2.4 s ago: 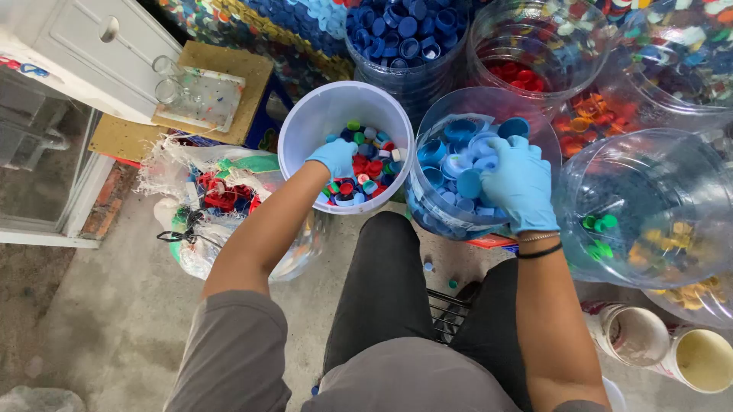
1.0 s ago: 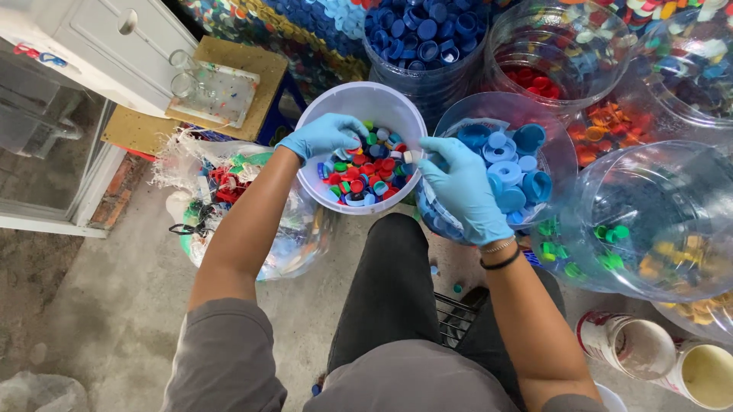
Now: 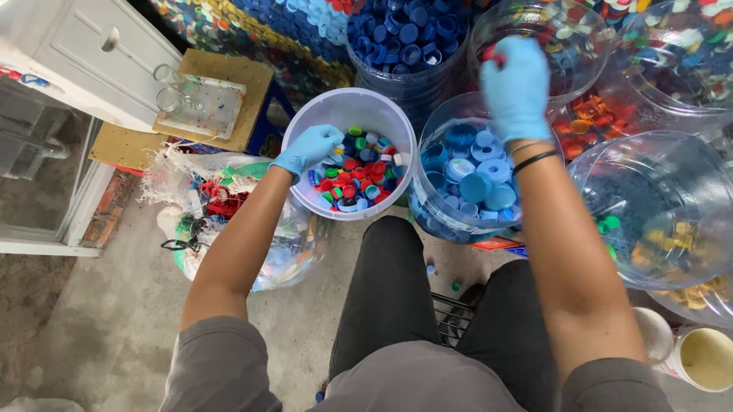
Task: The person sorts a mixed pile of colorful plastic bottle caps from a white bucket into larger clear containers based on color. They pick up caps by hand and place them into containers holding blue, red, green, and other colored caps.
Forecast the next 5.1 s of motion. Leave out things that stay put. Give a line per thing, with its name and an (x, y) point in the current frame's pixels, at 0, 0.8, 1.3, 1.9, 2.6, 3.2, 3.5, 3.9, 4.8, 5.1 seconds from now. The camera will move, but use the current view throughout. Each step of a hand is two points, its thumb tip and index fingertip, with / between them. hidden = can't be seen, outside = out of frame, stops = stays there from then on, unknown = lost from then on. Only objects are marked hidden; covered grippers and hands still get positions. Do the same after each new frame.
red bottle caps: hidden hidden (368, 150) (470, 103) hidden hidden hidden hidden hidden hidden
red bottle caps: hidden hidden hidden hidden hidden hidden hidden (361, 159) (528, 65) hidden
left hand: (341, 137)/(341, 144) (358, 179)/(362, 174) (367, 158)/(379, 144) (378, 123)/(379, 83) (345, 189)/(346, 176) (351, 194)/(343, 186) (348, 191)/(345, 183) (359, 162)/(359, 160) (365, 115)/(365, 107) (354, 159)/(358, 156)
right hand: (494, 63)/(493, 60) (461, 128)/(462, 108) (412, 151)/(411, 131) (467, 81)/(467, 74) (598, 40)/(568, 45) (530, 89)/(508, 76) (514, 99)/(501, 91) (458, 131)/(452, 119) (534, 52)/(531, 50) (587, 37)/(565, 35)

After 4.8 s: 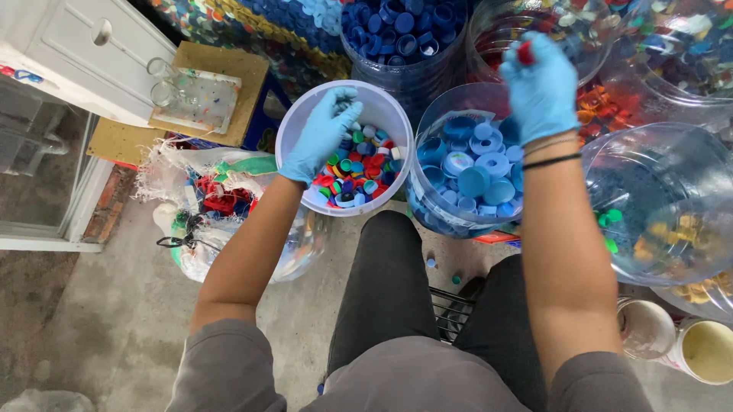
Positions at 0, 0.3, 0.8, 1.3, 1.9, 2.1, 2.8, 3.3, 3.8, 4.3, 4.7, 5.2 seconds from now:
red bottle caps: hidden hidden hidden hidden (372, 126) (410, 123) (557, 52) hidden hidden hidden hidden hidden
left hand: (358, 106)/(359, 98) (350, 151)/(353, 148) (380, 174)/(390, 153) (376, 169)/(370, 162) (371, 136)/(372, 133) (401, 138)/(409, 129) (357, 113)/(352, 106) (346, 191)/(348, 162) (340, 195)/(336, 180) (350, 183)/(352, 173) (355, 193)/(350, 183) (354, 187)/(349, 176)
right hand: (532, 38)/(529, 36) (587, 21)/(565, 20) (542, 81)/(529, 62) (531, 115)/(522, 97) (477, 126)/(466, 110) (443, 115)/(414, 115) (629, 32)/(584, 48) (610, 37)/(566, 39) (510, 108)/(481, 100) (497, 133)/(470, 124) (483, 139)/(462, 132) (395, 165)/(390, 146)

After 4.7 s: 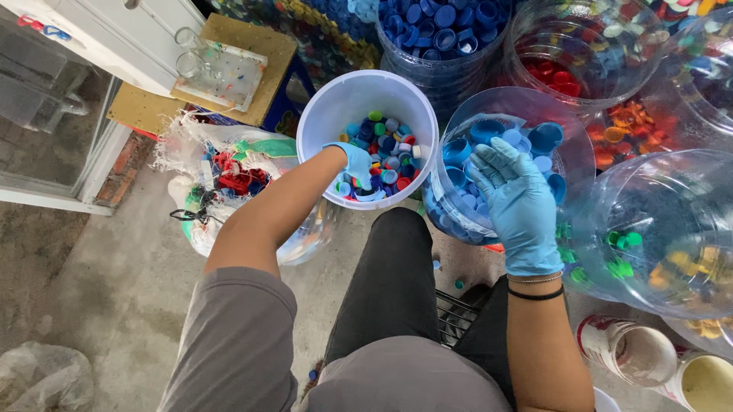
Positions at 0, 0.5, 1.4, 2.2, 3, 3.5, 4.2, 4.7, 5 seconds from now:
red bottle caps: hidden hidden hidden hidden hidden (389, 137) (406, 137) (398, 127) (389, 128)
green bottle cap: hidden hidden hidden hidden hidden (403, 133) (441, 146) (471, 157) (677, 213)
left hand: (371, 189)/(366, 177) (371, 182)/(367, 171) (355, 179)/(360, 164) (360, 174)/(345, 159) (372, 154)/(370, 138) (393, 154)/(391, 129) (407, 158)/(408, 131) (401, 146)/(395, 125) (390, 147)/(386, 129)
right hand: (516, 151)/(494, 141) (420, 168)/(417, 148) (404, 186)/(398, 166) (388, 180)/(391, 155) (380, 164)/(379, 144) (396, 134)/(400, 125) (414, 137)/(411, 126) (457, 169)/(473, 140) (662, 223)/(678, 193)

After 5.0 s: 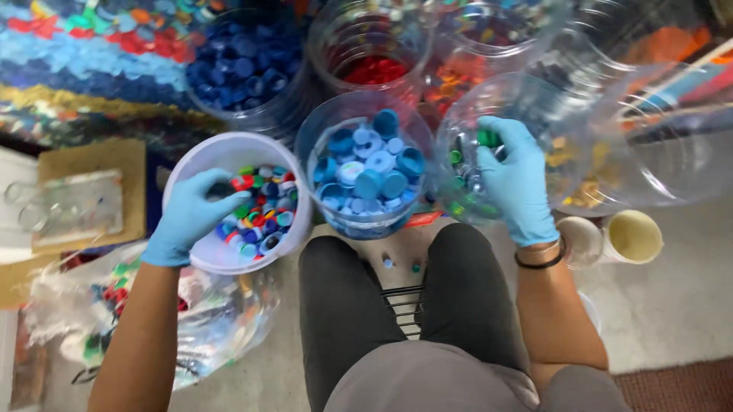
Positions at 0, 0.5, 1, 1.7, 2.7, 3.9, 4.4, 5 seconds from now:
red bottle caps: (242, 182) (301, 186) (397, 183) (382, 160) hidden hidden hidden hidden
dark blue bottle cap: hidden hidden hidden hidden hidden (278, 211) (259, 215) (265, 117)
left hand: (251, 199)/(240, 185) (310, 209)/(302, 184) (395, 203)/(405, 176) (383, 165)/(381, 135) (238, 208)/(240, 197) (290, 224)/(283, 191) (273, 225)/(262, 195) (227, 185)/(242, 178)
right hand: (483, 149)/(477, 122) (527, 160)/(527, 132) (409, 160)/(390, 152) (396, 130)/(374, 133) (402, 37)/(379, 38) (285, 202)/(275, 189) (261, 201)/(249, 193) (267, 116)/(255, 98)

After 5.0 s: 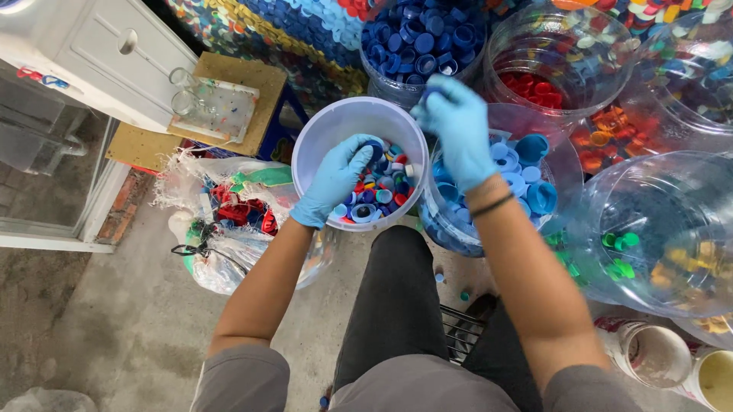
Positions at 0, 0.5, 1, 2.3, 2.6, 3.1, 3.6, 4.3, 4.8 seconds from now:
dark blue bottle cap: (431, 98) (440, 31) hidden hidden hidden hidden hidden hidden hidden
dark blue bottle cap: (372, 150) (374, 155) (388, 41) hidden hidden hidden hidden hidden hidden
dark blue bottle caps: hidden hidden hidden hidden hidden hidden hidden (412, 218) (473, 61)
left hand: (371, 147)/(383, 147) (372, 155)/(388, 140) (398, 43)/(406, 36) (382, 166)/(383, 160) (375, 168)/(377, 160) (371, 176)/(371, 171) (371, 170)/(368, 174) (415, 209)/(422, 190) (369, 197)/(360, 172)
right hand: (434, 99)/(429, 77) (443, 27)/(437, 11) (478, 11)/outside (460, 212)/(452, 190) (473, 219)/(466, 196) (479, 232)/(471, 211) (485, 248)/(480, 226) (402, 235)/(416, 197) (466, 72)/(468, 47)

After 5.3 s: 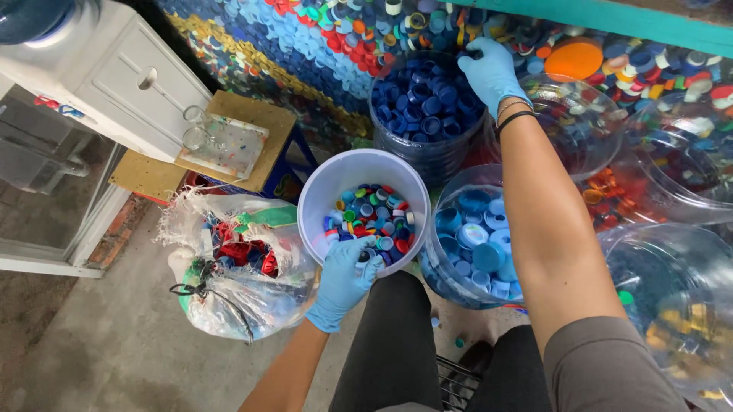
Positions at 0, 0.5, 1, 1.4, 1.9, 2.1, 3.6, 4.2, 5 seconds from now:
blue cap with orange center: hidden hidden hidden hidden hidden hidden (409, 103) (449, 114) (449, 114)
left hand: (380, 259)/(374, 238) (361, 234)/(369, 230) (355, 247)/(353, 233) (357, 241)/(353, 229) (361, 239)/(364, 238) (363, 246)/(368, 243) (416, 109)/(410, 103) (382, 143)/(379, 150) (372, 243)/(364, 235)
right hand: (462, 58)/(466, 47) (477, 70)/(472, 59) (472, 208)/(457, 185) (487, 263)/(474, 242) (506, 286)/(495, 265) (508, 291)/(498, 269) (516, 301)/(507, 280) stops

